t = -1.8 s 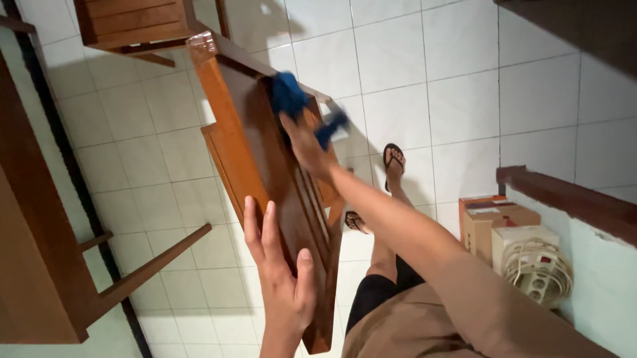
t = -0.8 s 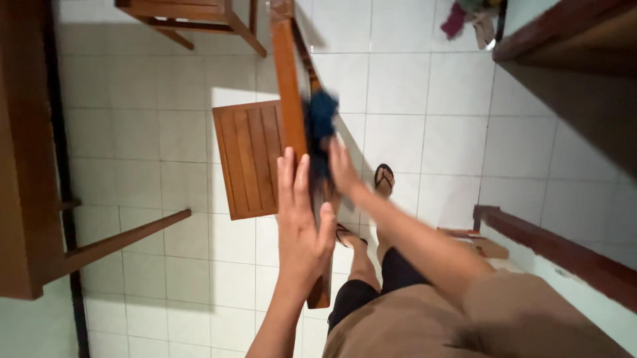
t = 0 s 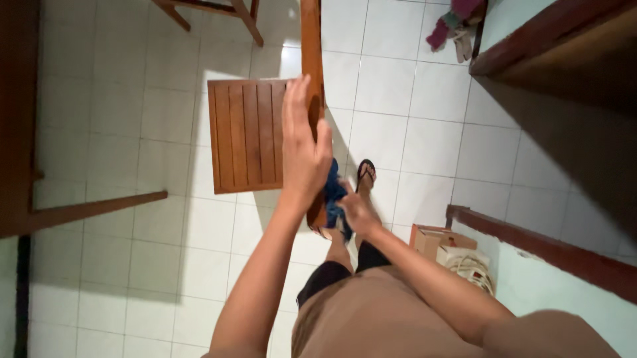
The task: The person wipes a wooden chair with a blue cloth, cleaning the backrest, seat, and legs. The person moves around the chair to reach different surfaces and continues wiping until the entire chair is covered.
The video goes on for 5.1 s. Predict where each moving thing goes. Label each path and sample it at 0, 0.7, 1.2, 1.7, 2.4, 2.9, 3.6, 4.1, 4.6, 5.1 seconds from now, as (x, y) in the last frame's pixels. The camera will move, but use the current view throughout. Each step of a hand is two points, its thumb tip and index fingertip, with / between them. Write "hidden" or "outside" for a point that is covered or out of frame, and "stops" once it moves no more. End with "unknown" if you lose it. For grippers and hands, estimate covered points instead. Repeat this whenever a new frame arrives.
blue cloth: (335, 197) (360, 232) (392, 219) (441, 144) (386, 147) (405, 136) (358, 145) (364, 86) (346, 105) (346, 102)
left hand: (321, 122)/(306, 78) (306, 261)/(302, 229) (341, 211)/(341, 210) (460, 126)/(445, 126) (346, 103)/(325, 108) (346, 159)/(337, 153) (349, 162)/(323, 125) (365, 110)/(349, 82) (250, 76)/(254, 73) (300, 84)/(305, 82)
right hand: (339, 198)/(337, 191) (393, 251)/(371, 211) (429, 198)/(421, 188) (480, 114)/(490, 99) (440, 141)/(444, 129) (458, 119)/(452, 98) (380, 134)/(365, 132) (383, 77)/(367, 77) (324, 79)/(324, 79) (313, 82)/(319, 82)

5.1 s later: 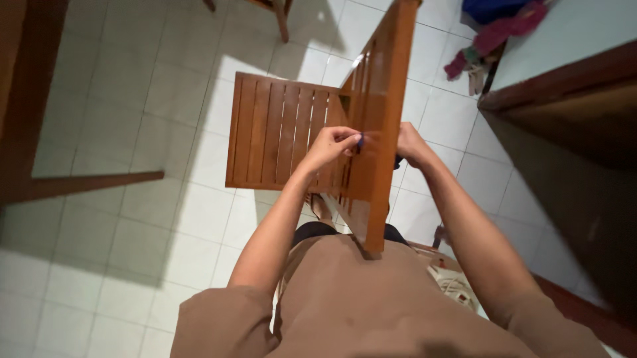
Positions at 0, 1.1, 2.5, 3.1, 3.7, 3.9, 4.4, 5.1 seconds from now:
blue cloth: (397, 160) (309, 165) (353, 177) (354, 132) (360, 71) (356, 56) (357, 33) (344, 157)
left hand: (356, 136)/(359, 134) (225, 130)/(224, 131) (350, 165)/(348, 167) (348, 108)/(350, 111) (354, 46)/(356, 50) (350, 27)/(351, 30) (355, 13)/(348, 26) (344, 148)/(338, 159)
right hand: (371, 138)/(372, 136) (373, 184)/(366, 153) (359, 192)/(363, 171) (364, 129)/(362, 125) (367, 66)/(362, 67) (379, 39)/(374, 41) (404, 18)/(399, 34) (392, 147)/(384, 160)

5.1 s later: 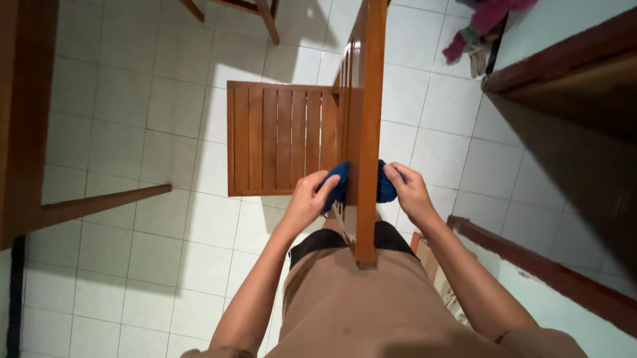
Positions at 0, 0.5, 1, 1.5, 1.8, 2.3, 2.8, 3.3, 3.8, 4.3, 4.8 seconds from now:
blue cloth: (338, 183) (347, 234) (345, 207) (342, 109) (342, 94) (340, 171) (345, 186) (341, 106) (346, 88) (336, 134) (335, 191)
left hand: (337, 177)/(332, 186) (348, 232)/(347, 238) (341, 189)/(343, 191) (335, 87)/(337, 88) (336, 79)/(336, 81) (334, 160)/(337, 163) (339, 163)/(339, 160) (338, 83)/(339, 86) (341, 71)/(342, 71) (338, 125)/(337, 128) (339, 185)/(337, 187)
right hand: (387, 168)/(381, 181) (390, 229)/(383, 233) (381, 190)/(369, 187) (374, 93)/(367, 94) (369, 86)/(361, 86) (357, 173)/(354, 168) (361, 175)/(361, 176) (373, 87)/(361, 89) (359, 70)/(349, 72) (344, 128)/(344, 140) (346, 190)/(346, 193)

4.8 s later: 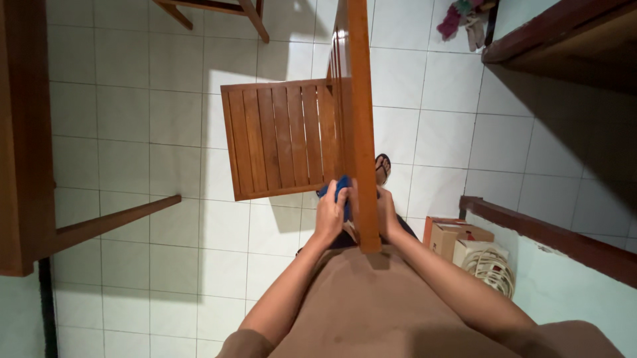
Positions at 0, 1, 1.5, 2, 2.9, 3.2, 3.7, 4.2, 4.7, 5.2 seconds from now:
blue cloth: (341, 193) (346, 137) (347, 96) (339, 51) (350, 143) (359, 184) (364, 187) (350, 114) (330, 43) (473, 52)
left hand: (344, 187)/(343, 188) (344, 107)/(343, 119) (337, 63)/(342, 70) (325, 17)/(331, 24) (339, 120)/(343, 120) (352, 162)/(355, 168) (357, 160)/(361, 176) (341, 85)/(345, 105) (312, 3)/(312, 21) (310, 48)/(312, 40)
right hand: (353, 191)/(353, 194) (351, 121)/(349, 117) (346, 88)/(342, 85) (340, 35)/(333, 35) (351, 140)/(352, 125) (368, 176)/(370, 176) (396, 162)/(386, 165) (375, 82)/(367, 89) outside (554, 10)/(532, 16)

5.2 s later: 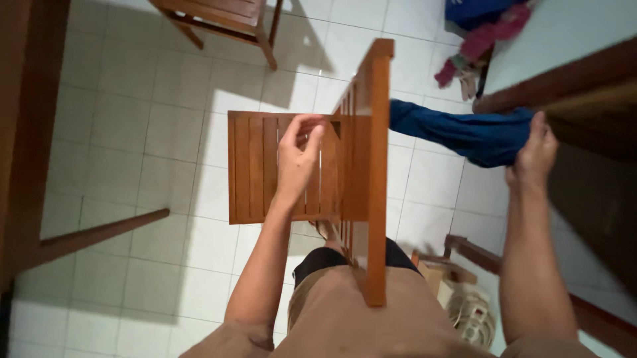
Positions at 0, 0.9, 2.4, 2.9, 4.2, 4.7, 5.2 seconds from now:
blue cloth: (468, 133) (520, 259) (401, 249) (398, 227) (349, 192) (347, 229) (359, 230)
left hand: (322, 129)/(325, 120) (455, 263)/(465, 250) (358, 348)/(354, 332) (361, 228)/(361, 214) (331, 168)/(333, 171) (342, 230)/(342, 226) (350, 234)/(349, 208)
right hand: (540, 113)/(521, 112) (573, 240)/(554, 231) (411, 245)/(387, 233) (397, 216)/(375, 206) (381, 199)/(375, 192) (386, 229)/(382, 218) (384, 235)/(379, 213)

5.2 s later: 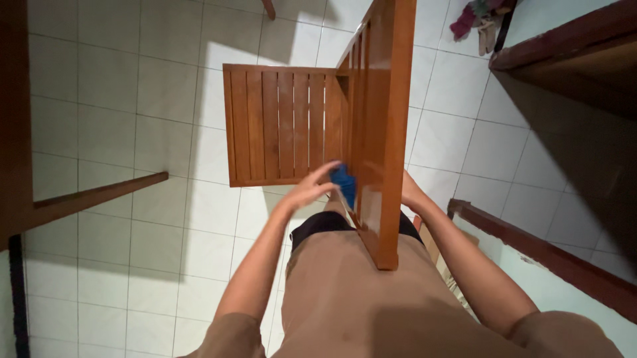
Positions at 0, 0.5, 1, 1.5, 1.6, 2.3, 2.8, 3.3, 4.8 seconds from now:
blue cloth: (344, 184) (352, 181) (350, 72) (338, 47) (335, 50) (339, 159) (351, 174) (351, 67) (354, 172)
left hand: (336, 189)/(336, 162) (353, 174)/(348, 172) (346, 64)/(339, 70) (347, 39)/(335, 44) (345, 47)/(333, 50) (349, 163)/(341, 160) (359, 172)/(348, 165) (359, 66)/(346, 65) (362, 171)/(358, 169)
right hand: (369, 188)/(366, 166) (362, 196)/(367, 181) (368, 67)/(360, 64) (357, 35)/(354, 35) (360, 40)/(357, 44) (359, 164)/(363, 154) (368, 174)/(370, 162) (365, 61)/(364, 54) (371, 174)/(368, 168)

